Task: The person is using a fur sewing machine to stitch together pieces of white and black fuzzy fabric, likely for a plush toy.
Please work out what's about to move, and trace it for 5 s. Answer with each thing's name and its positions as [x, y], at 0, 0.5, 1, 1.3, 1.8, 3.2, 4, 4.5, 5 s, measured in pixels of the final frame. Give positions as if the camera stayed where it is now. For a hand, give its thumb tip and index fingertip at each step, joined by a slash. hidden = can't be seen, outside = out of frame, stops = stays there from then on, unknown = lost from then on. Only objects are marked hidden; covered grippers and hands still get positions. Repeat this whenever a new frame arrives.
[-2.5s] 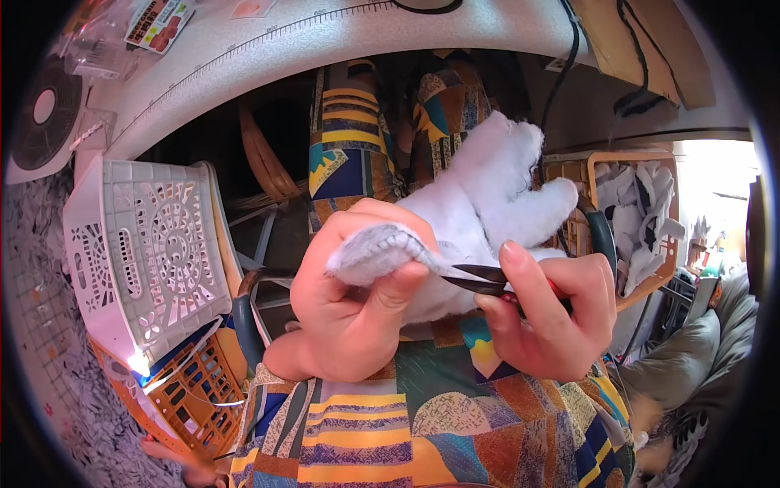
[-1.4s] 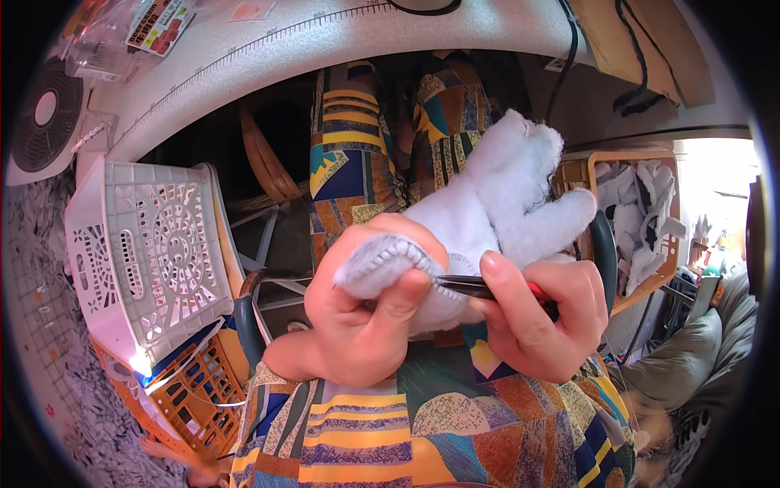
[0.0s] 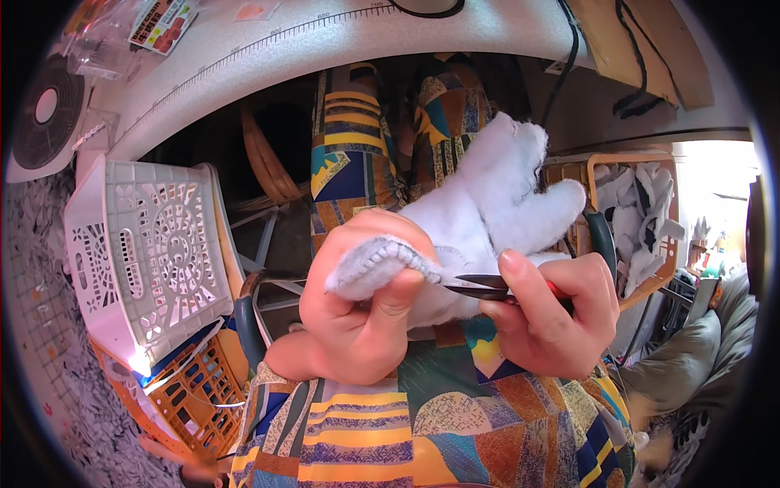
white fuzzy glove: [453, 229] [447, 232] [443, 218] [434, 230] [415, 220] [426, 122] [457, 101] [477, 108] [486, 109]
red-handled thread snips: [512, 289] [593, 273] [535, 269] [651, 234] hidden hidden hidden hidden hidden
left hand: [413, 283]/[411, 256] [420, 273]/[405, 255] [430, 273]/[415, 254] [360, 222]/[384, 235] [289, 194]/[328, 197] [316, 141]/[353, 136] [374, 111]/[405, 112] [423, 108]/[434, 113] [436, 117]/[449, 126]
right hand: [481, 292]/[493, 262] [539, 282]/[588, 221] [477, 282]/[491, 263] [619, 274]/[605, 262] [737, 274]/[729, 285] [520, 191]/[507, 202] [490, 166]/[482, 183] [548, 186]/[542, 197] [517, 189]/[517, 197]

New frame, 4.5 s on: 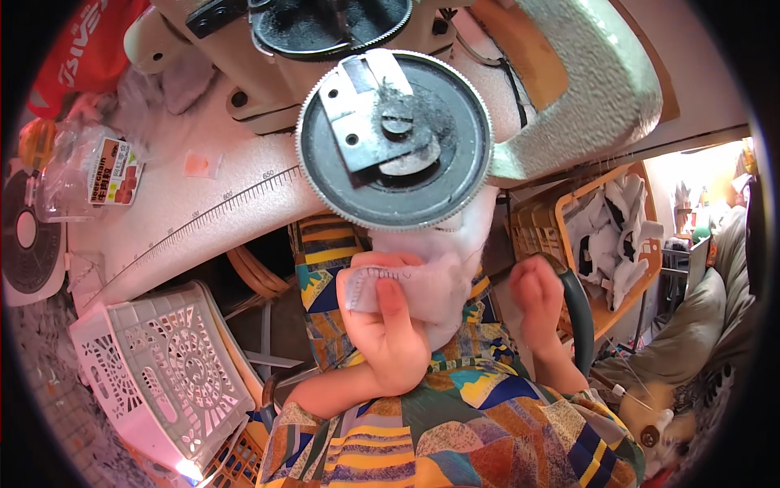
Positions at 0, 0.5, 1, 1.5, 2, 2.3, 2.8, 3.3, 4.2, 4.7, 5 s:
white fuzzy glove: [433, 262] [441, 260] [461, 254] [389, 266] [391, 285] [346, 262] [369, 262] [371, 229] [408, 239] [416, 238] [429, 253]
left hand: [382, 285]/[394, 269] [395, 294]/[410, 279] [478, 314]/[468, 300] [393, 382]/[358, 381] [372, 321]/[374, 293] [342, 319]/[346, 281] [296, 162]/[271, 152] [327, 116]/[287, 121] [323, 129]/[300, 125] [315, 130]/[305, 125] [331, 165]/[306, 160]
right hand: [514, 274]/[509, 282] [482, 297]/[485, 298] [484, 302]/[496, 266] [453, 293]/[457, 275] [439, 297]/[439, 274] [412, 279]/[403, 226] [397, 132]/[404, 114] [425, 99]/[430, 73] [424, 83]/[430, 49] [442, 83]/[453, 52] [450, 87]/[467, 54]

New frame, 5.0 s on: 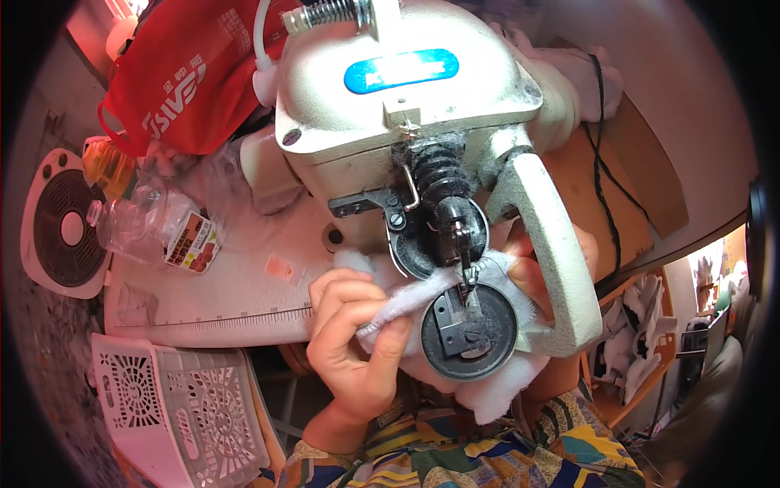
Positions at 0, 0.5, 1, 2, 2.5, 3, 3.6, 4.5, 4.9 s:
white fuzzy glove: [469, 378] [464, 373] [464, 373] [487, 367] [435, 385] [414, 387] [432, 367] [461, 383] [458, 396]
left hand: [411, 316]/[395, 310] [415, 303]/[396, 291] [413, 313]/[400, 304] [439, 298]/[422, 283] [425, 371]/[421, 361] [367, 398]/[373, 387] [471, 420]/[416, 428] [443, 366]/[449, 361] [422, 385]/[420, 368]
right hand: [495, 272]/[509, 247] [500, 262]/[513, 252] [508, 264]/[519, 250] [493, 268]/[480, 224] [466, 363]/[466, 350] [450, 425]/[453, 382] [441, 430]/[462, 430] [462, 417]/[446, 306] [464, 439]/[439, 322]

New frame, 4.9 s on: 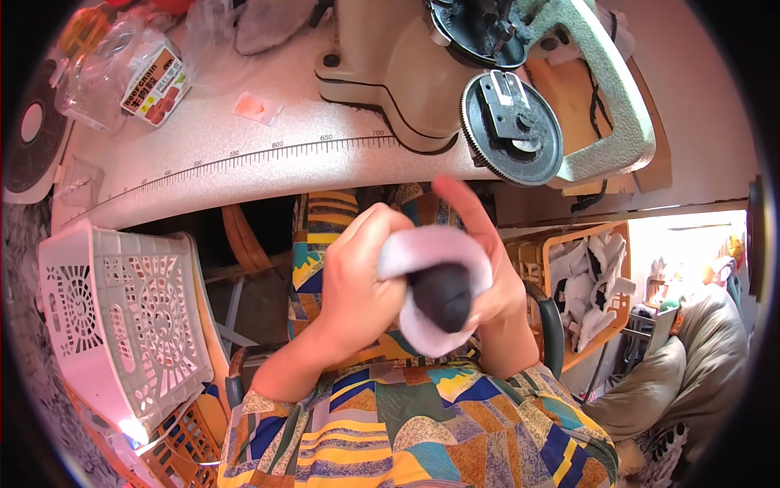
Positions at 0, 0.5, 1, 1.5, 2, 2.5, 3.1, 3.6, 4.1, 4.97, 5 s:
white fuzzy glove: [436, 287] [399, 261] [381, 276] [386, 274] [351, 257] [404, 241] [380, 257] [380, 257] [380, 257] [382, 248] [382, 247]
small white and orange label: [256, 107] [256, 107] [256, 107] [256, 107] [256, 107] [256, 107] [266, 108] [257, 101] [247, 94] [410, 239] [415, 242]
left hand: [400, 262]/[404, 236] [404, 282]/[392, 242] [339, 258]/[374, 234] [371, 255]/[373, 238] [370, 248]/[369, 225] [392, 303]/[404, 270] [282, 130]/[273, 130] [266, 117]/[263, 119] [249, 111]/[235, 124] [366, 299]/[384, 274] [364, 298]/[383, 273]
right hand: [462, 329]/[433, 181] [396, 352]/[391, 352] [484, 273]/[496, 265] [448, 299]/[462, 286] [582, 216]/[593, 199] [422, 254]/[423, 208] [467, 245]/[480, 219] [463, 250]/[475, 218] [457, 250]/[468, 216] [419, 240]/[422, 211] [424, 242]/[426, 217]

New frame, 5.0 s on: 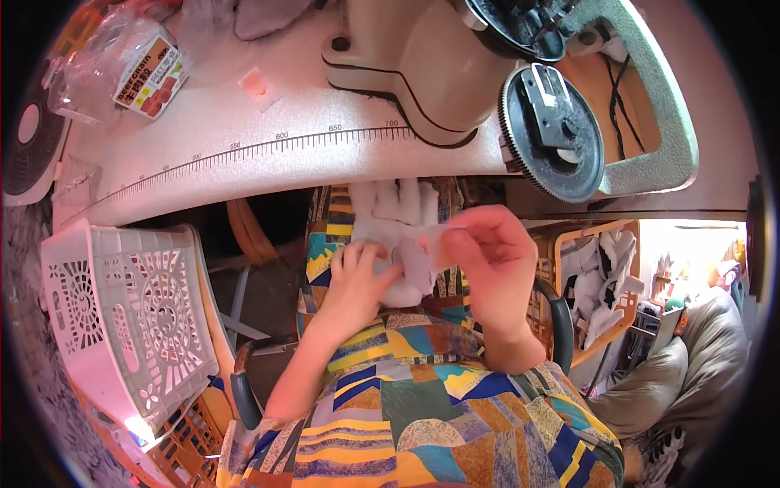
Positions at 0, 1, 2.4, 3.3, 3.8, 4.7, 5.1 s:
white fuzzy glove: [394, 242] [419, 264] [423, 257] [426, 246] [434, 246] [428, 271] [434, 282]
small white and orange label: [433, 244] hidden [479, 242] [414, 246] [440, 270] [430, 255] [441, 265]
left hand: [374, 293]/[395, 270] [415, 243]/[407, 239] [243, 225]/[240, 222] [411, 242]/[403, 242] [421, 242]/[411, 243] [403, 241]/[394, 247] [421, 258]/[415, 249]
right hand: [440, 243]/[444, 216] [428, 314]/[436, 299] [475, 235]/[483, 235] [451, 245]/[448, 237] [450, 264]/[454, 256] [450, 264]/[457, 256] [450, 275]/[465, 263]

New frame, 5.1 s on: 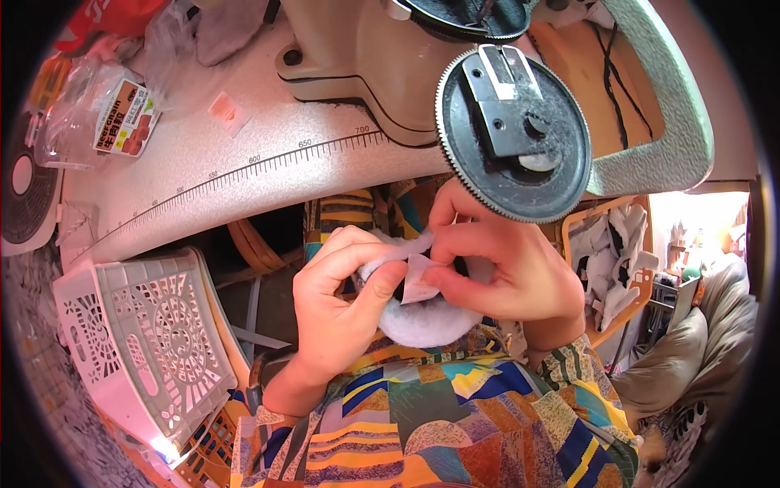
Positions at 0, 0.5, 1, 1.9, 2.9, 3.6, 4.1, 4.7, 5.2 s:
white fuzzy glove: [423, 290] [425, 286] [420, 213] [430, 141] [470, 181] [425, 289] [398, 256] [416, 269] [461, 267]
small white and orange label: [420, 278] [421, 278] hidden hidden hidden [428, 272] [369, 237] hidden hidden
left hand: [406, 267]/[401, 258] [414, 262]/[400, 251] [400, 154]/[391, 141] [369, 105]/[342, 100] [375, 98]/[374, 104] [424, 251]/[417, 242] [361, 214]/[358, 218] [404, 280]/[400, 278] [438, 299]/[429, 262]
right hand: [438, 282]/[453, 269] [434, 267]/[440, 244] [488, 178]/[491, 144] [502, 102]/[501, 62] [500, 110]/[486, 88] [443, 245]/[436, 224] [492, 259]/[502, 249] [555, 245]/[533, 220] [490, 276]/[477, 221]

